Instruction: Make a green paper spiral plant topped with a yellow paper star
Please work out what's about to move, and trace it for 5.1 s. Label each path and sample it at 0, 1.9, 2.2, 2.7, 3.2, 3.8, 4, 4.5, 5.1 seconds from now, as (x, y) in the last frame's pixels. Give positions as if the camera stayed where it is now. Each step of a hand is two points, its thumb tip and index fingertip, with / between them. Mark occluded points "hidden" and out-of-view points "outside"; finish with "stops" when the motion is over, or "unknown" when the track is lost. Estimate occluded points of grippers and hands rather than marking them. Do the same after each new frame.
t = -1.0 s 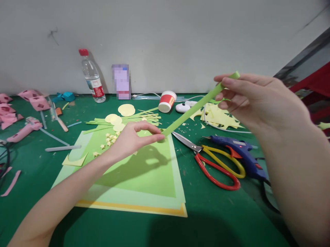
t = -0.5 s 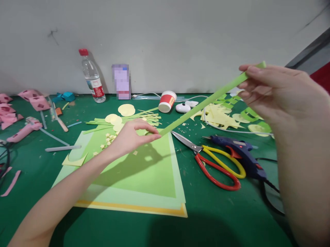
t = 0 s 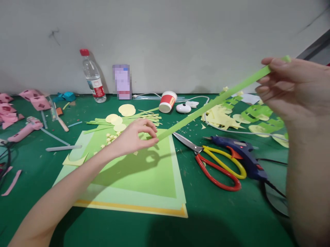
green paper strip: (221, 98) hidden (180, 127) (171, 137) (167, 147) (166, 146) (168, 147) (165, 146) (158, 146)
left hand: (159, 141)/(154, 145) (155, 130)/(157, 132) (163, 129)/(166, 119) (170, 144)/(172, 122) (163, 138)/(171, 138) (162, 135)/(161, 135) (164, 136)/(165, 131) (165, 143)/(164, 146) (164, 144)/(157, 135)

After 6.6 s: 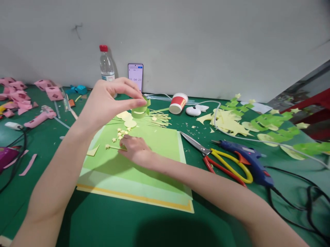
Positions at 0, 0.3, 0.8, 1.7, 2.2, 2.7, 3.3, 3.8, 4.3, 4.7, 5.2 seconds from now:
green paper strip: (140, 108) (147, 127) (194, 146) hidden hidden hidden (175, 155) (176, 160) (175, 162) (176, 162) (177, 165)
stick topped with a yellow paper star: (117, 148) (133, 144) (214, 124) (224, 144) (218, 146) (223, 145) (194, 136) (184, 137) (177, 139) (178, 140) (179, 142)
left hand: (146, 104)/(143, 104) (149, 120)/(149, 122) (199, 147)/(197, 152) (192, 152)/(184, 163) (198, 159)/(188, 167) (190, 151)/(189, 162) (193, 166)/(190, 168) (188, 160)/(187, 163) (185, 159)/(182, 162) (185, 161)/(183, 161) (187, 164)/(186, 166)
right hand: (118, 151)/(120, 146) (130, 135)/(130, 135) (187, 138)/(185, 138) (224, 161)/(225, 163) unknown

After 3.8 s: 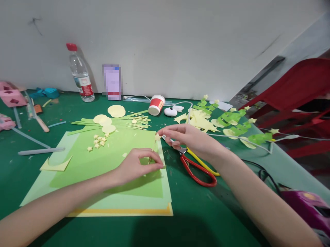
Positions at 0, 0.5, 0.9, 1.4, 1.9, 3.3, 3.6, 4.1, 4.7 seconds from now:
green paper strip: (152, 167) (153, 168) (154, 168) (155, 171) (155, 169) (157, 173) (156, 174) (158, 174) (160, 180)
stick topped with a yellow paper star: (154, 145) (151, 146) (152, 147) (153, 150) (154, 149) (156, 150) (157, 148) (158, 150) (163, 156)
blue hot glue gun: (218, 155) (218, 155) (218, 150) (217, 149) (247, 132) (212, 153) (212, 153) (224, 148) (224, 160)
left hand: (164, 165)/(163, 169) (161, 165)/(159, 167) (162, 166)/(160, 166) (164, 169)/(164, 171) (164, 168)/(163, 170) (165, 171)/(165, 173) (165, 170)/(164, 172) (167, 173)/(167, 176) (172, 182)/(174, 183)
right hand: (160, 132)/(157, 140) (200, 158)/(196, 154) (216, 152)/(224, 159) (221, 153)/(226, 154) (244, 149)/(244, 147) (153, 150)/(157, 153) (169, 154)/(169, 149) (225, 157)/(234, 159) (201, 179)/(219, 173)

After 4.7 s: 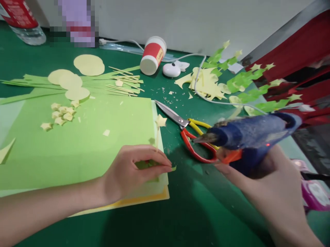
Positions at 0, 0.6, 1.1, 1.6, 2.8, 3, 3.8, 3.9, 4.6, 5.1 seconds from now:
stick topped with a yellow paper star: (158, 135) (163, 140) (164, 141) (163, 140) (162, 138) (162, 138) (158, 133) (158, 134) hidden hidden
blue hot glue gun: (250, 137) (227, 136) (226, 137) (227, 139) (227, 142) (228, 143) (246, 113) (241, 114) (263, 128) (263, 128)
right hand: (208, 162)/(231, 153) (200, 155)/(220, 153) (198, 157)/(220, 154) (198, 155)/(219, 151) (198, 154)/(222, 153) (198, 156)/(223, 155) (226, 126)/(249, 130) (225, 126)/(245, 129) unknown

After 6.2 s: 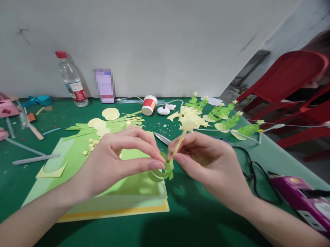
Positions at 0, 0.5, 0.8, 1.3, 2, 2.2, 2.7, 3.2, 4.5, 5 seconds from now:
green paper strip: (163, 169) (153, 172) (150, 175) (151, 175) (151, 175) (151, 175) (150, 175) (154, 174) (151, 171) (151, 171)
stick topped with a yellow paper star: (179, 143) (168, 150) (163, 155) (161, 159) (160, 160) stops
left hand: (166, 164)/(165, 170) (159, 157)/(158, 163) (157, 155)/(155, 159) (156, 154)/(155, 155) (152, 154)/(150, 156) (152, 152)/(150, 154) (152, 151)/(148, 152) (152, 151)/(147, 146) (153, 152)/(151, 147) (152, 151)/(151, 150)
right hand: (170, 155)/(174, 157) (163, 161)/(164, 165) (162, 166)/(161, 170) (161, 167)/(160, 170) (159, 167)/(158, 171) stops

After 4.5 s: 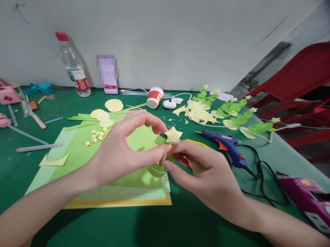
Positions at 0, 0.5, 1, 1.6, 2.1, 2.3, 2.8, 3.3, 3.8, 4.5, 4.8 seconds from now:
green paper strip: (158, 165) (158, 165) (158, 165) (171, 142) (173, 145) (174, 145) (177, 149) (177, 149) (177, 148) (176, 143) (176, 143)
stick topped with a yellow paper star: (167, 152) (166, 152) (166, 151) (180, 141) (182, 140) (185, 144) (188, 150) (190, 150) (186, 140) (183, 135) (182, 133)
left hand: (162, 145)/(160, 140) (160, 143)/(161, 142) (163, 143)/(164, 138) (175, 145)/(172, 150) (176, 144)/(172, 152) (178, 151)/(174, 156) (178, 157)/(180, 160) (184, 159)/(180, 158) (178, 151)/(177, 156) (174, 146)/(175, 152) (173, 145)/(175, 152)
right hand: (167, 161)/(165, 166) (167, 162)/(165, 166) (167, 161)/(165, 165) (170, 151)/(173, 155) (182, 147)/(185, 145) (182, 150)/(188, 147) (183, 149)/(188, 151) (185, 148)/(190, 153) (183, 145)/(188, 144) (191, 132)/(196, 138) (193, 127)/(192, 134)

